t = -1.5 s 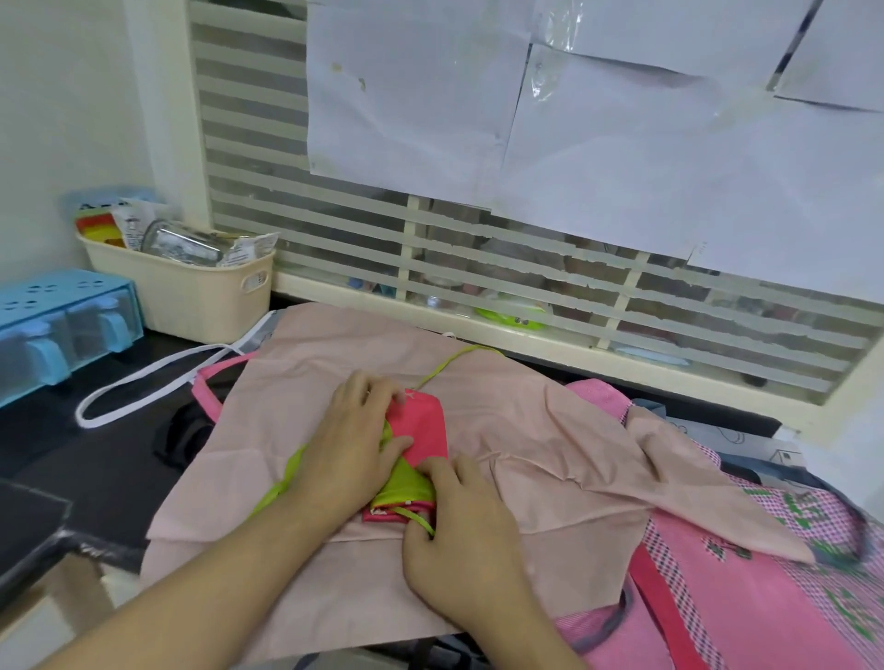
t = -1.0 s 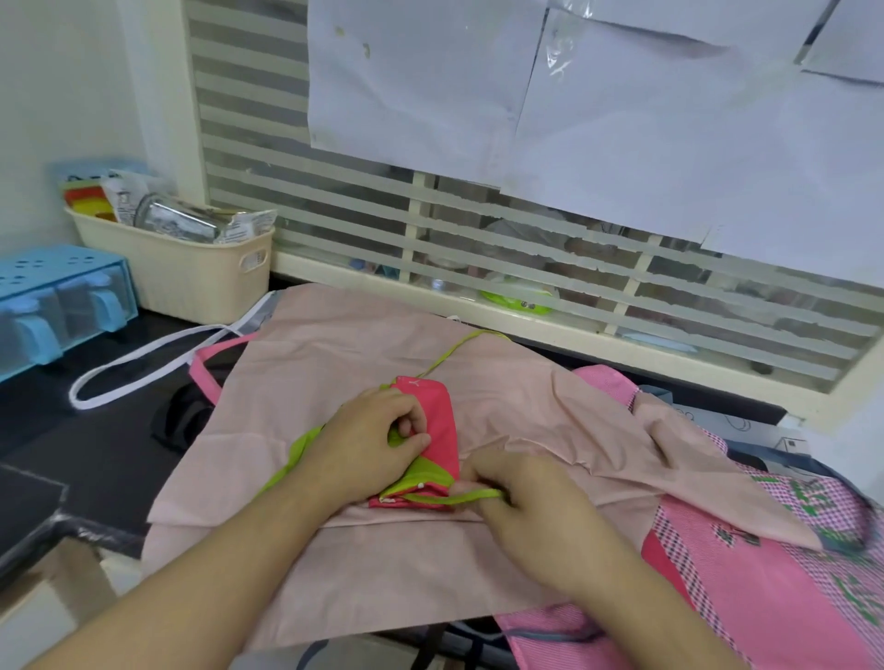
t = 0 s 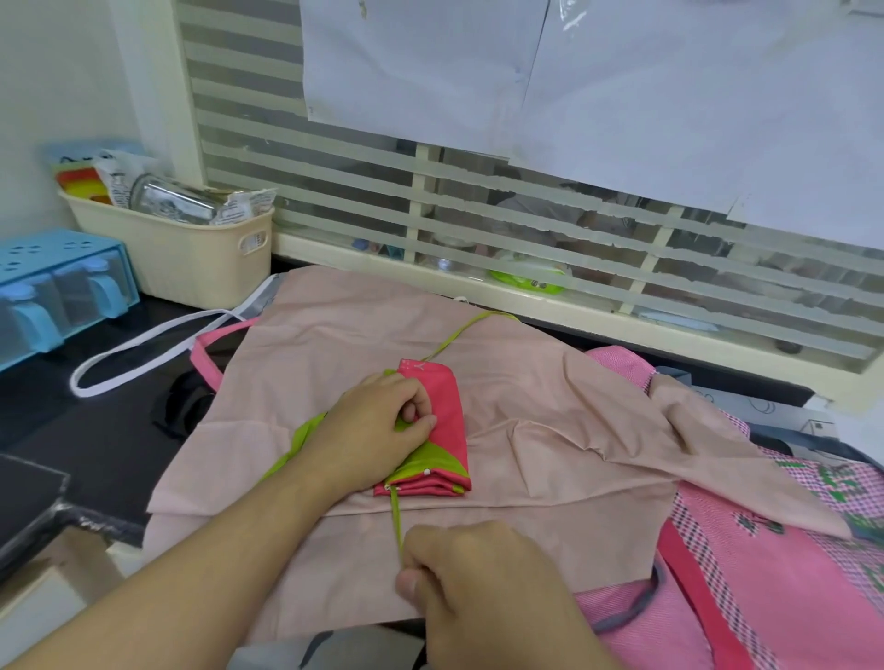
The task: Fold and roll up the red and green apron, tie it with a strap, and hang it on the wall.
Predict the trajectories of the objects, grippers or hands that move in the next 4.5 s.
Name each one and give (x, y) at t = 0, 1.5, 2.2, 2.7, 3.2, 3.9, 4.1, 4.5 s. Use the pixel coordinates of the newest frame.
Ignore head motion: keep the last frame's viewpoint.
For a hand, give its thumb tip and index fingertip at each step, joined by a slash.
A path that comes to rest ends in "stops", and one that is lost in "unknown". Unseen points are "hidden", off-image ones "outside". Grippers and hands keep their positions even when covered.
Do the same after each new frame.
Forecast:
red and green apron: (431, 434) (425, 425) (526, 307) (524, 348) (536, 342) (561, 331) (546, 346) (518, 367)
left hand: (434, 418)/(421, 421) (423, 410)/(374, 438) unknown
right hand: (397, 559)/(407, 558) (436, 400)/(479, 435) (547, 282)/(538, 292) (542, 330)/(536, 333) (550, 349)/(537, 321) (575, 336)/(566, 315) (554, 345)/(547, 324) (542, 362)/(528, 336)

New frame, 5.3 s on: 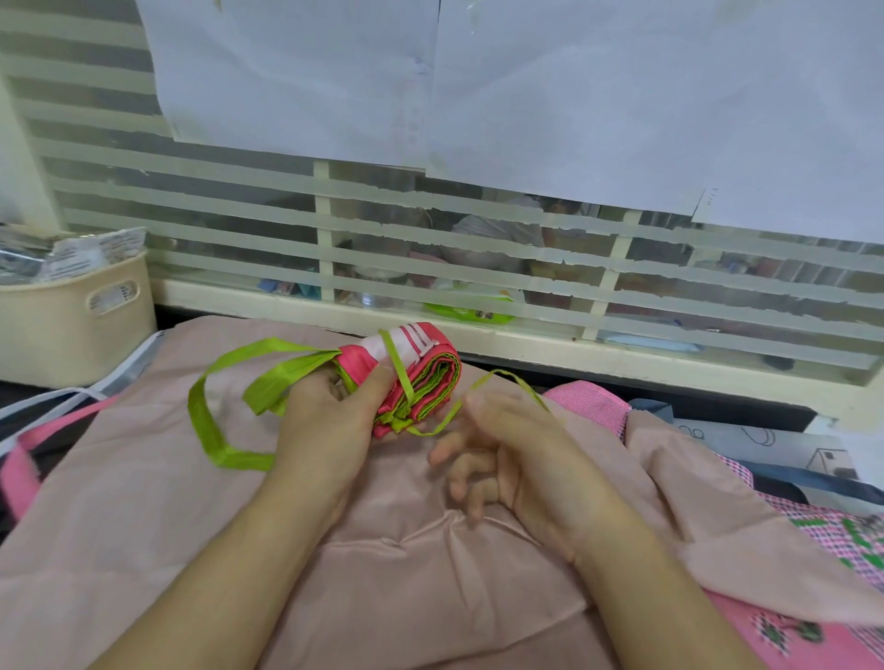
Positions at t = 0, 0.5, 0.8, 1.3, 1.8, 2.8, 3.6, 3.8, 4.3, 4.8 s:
red and green apron: (401, 376) (444, 436) (480, 454) (483, 476) (414, 379) (456, 435) (435, 397) (448, 436) (468, 472) (461, 489)
left hand: (389, 364)/(398, 373) (448, 412)/(436, 437) (480, 445)/(475, 449) (487, 476)/(494, 442) (415, 363)/(403, 389) (461, 422)/(447, 434) (427, 357)/(452, 379) (462, 424)/(472, 413) (468, 437)/(474, 435) (470, 445)/(471, 435)
right hand: (458, 396)/(443, 428) (463, 402)/(464, 412) (495, 382)/(491, 392) (500, 391)/(503, 398) (486, 384)/(487, 417) (533, 349)/(494, 388) (474, 433)/(470, 440) (482, 431)/(472, 429) (486, 401)/(474, 416) (471, 413)/(455, 411)

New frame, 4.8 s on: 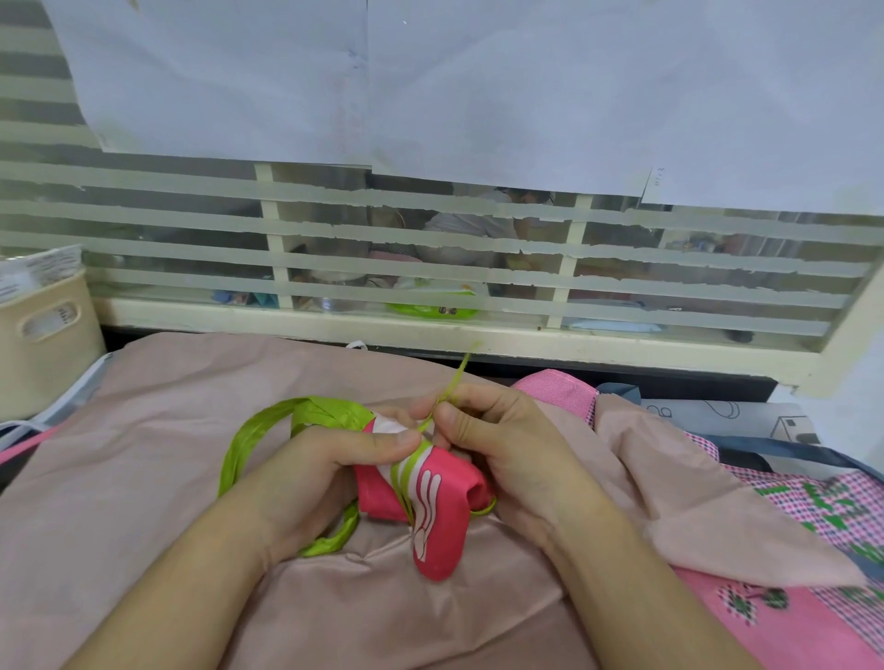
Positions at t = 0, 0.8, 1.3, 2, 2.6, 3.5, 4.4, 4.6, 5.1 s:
red and green apron: (421, 490) (438, 484) (416, 493) (423, 506) (414, 458) (410, 455) (412, 468) (407, 476) (411, 464)
left hand: (423, 446)/(435, 434) (427, 434)/(431, 415) (410, 421)/(415, 420) (447, 449)/(459, 442) (411, 407)/(406, 428) (424, 417)/(434, 407) (397, 407)/(407, 414) (410, 420)/(423, 422) (396, 408)/(407, 405)
right hand: (427, 412)/(411, 412) (434, 412)/(430, 435) (400, 427)/(427, 426) (400, 430)/(427, 433) (435, 406)/(434, 425) (438, 421)/(432, 422) (423, 430)/(427, 430) (435, 435)/(406, 424) (447, 411)/(453, 427)

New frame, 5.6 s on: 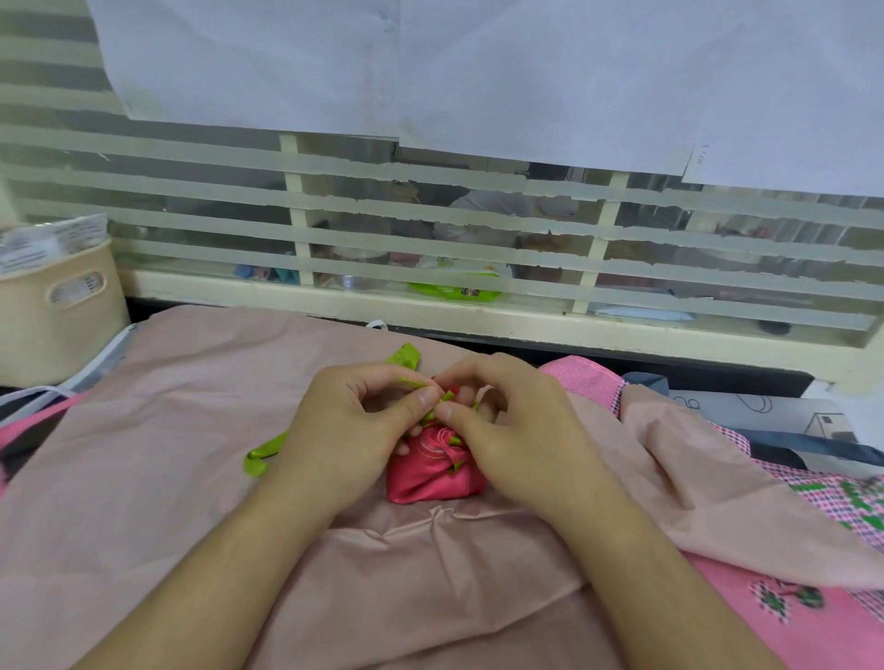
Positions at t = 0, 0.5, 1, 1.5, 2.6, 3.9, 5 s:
red and green apron: (434, 455) (444, 447) (435, 456) (434, 457) (439, 408) (447, 468) (426, 462)
left hand: (428, 393)/(439, 396) (437, 399)/(448, 405) (431, 396)/(441, 405) (440, 402)/(455, 401) (386, 383)/(392, 387) (448, 413)/(452, 434) (446, 395)/(444, 391)
right hand: (441, 411)/(435, 395) (475, 383)/(474, 397) (437, 424)/(446, 428) (458, 410)/(434, 405) (514, 401)/(506, 403) (453, 391)/(438, 377) (451, 410)/(444, 417)

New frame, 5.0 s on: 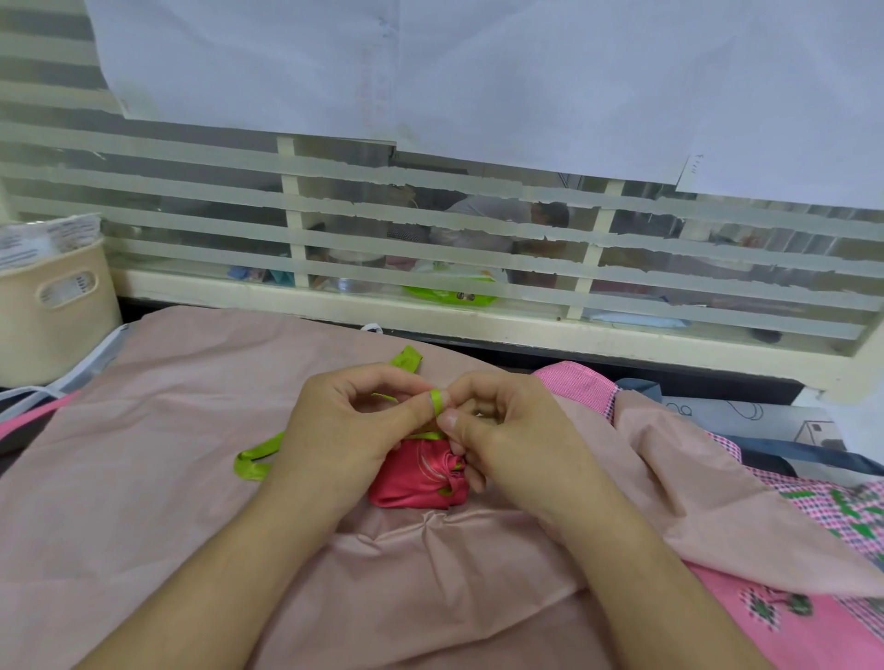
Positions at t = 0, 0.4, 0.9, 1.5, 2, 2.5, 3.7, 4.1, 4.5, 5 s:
red and green apron: (418, 467) (423, 465) (421, 445) (430, 453) (432, 458) (435, 457) (445, 498) (437, 493) (426, 497) (429, 497)
left hand: (440, 400)/(438, 396) (447, 410)/(445, 388) (412, 393)/(425, 395) (419, 395)/(428, 401) (428, 402)/(436, 406) (423, 397)/(433, 403) (454, 437)/(462, 437) (444, 420)/(446, 437) (444, 416)/(445, 439) (442, 422)/(437, 425)
right hand: (444, 415)/(438, 422) (453, 411)/(449, 424) (467, 408)/(458, 398) (453, 400)/(459, 406) (451, 398)/(465, 396) (459, 398)/(452, 395) (437, 413)/(443, 406) (459, 417)/(440, 403) (443, 424)/(448, 421) (455, 425)/(453, 422)

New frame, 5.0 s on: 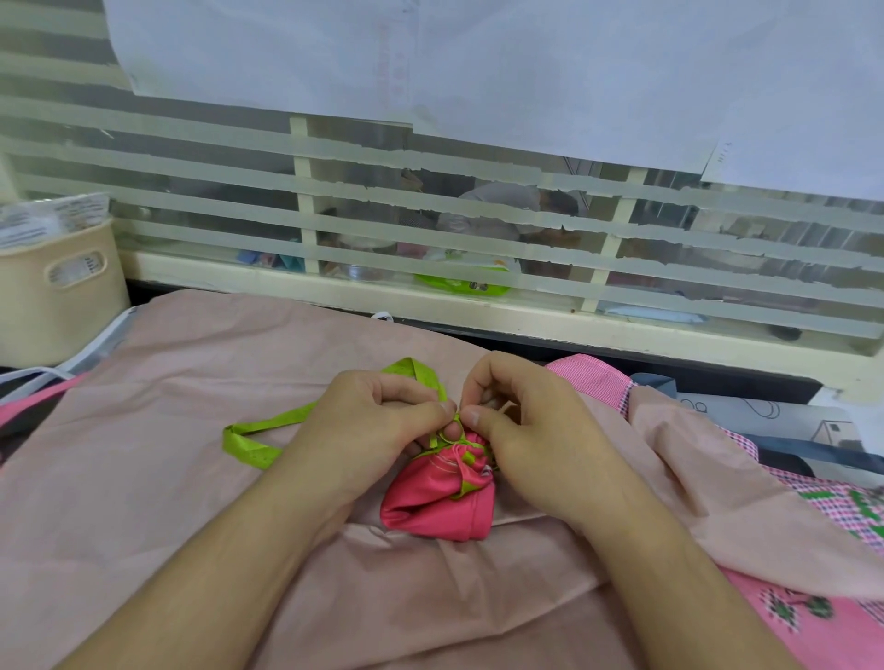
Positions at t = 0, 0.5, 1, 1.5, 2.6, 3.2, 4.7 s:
red and green apron: (442, 488) (443, 494) (444, 481) (451, 491) (452, 479) (466, 474) (447, 519)
left hand: (456, 412)/(451, 415) (456, 420)/(452, 401) (458, 427)/(446, 395) (459, 429)/(462, 399) (448, 432)/(437, 437) (444, 410)/(445, 437) (438, 344)/(497, 394)
right hand: (469, 416)/(468, 413) (459, 434)/(452, 421) (469, 415)/(459, 420) (474, 424)/(470, 444) (504, 432)/(479, 402) (516, 373)/(498, 399) (461, 396)/(462, 376)

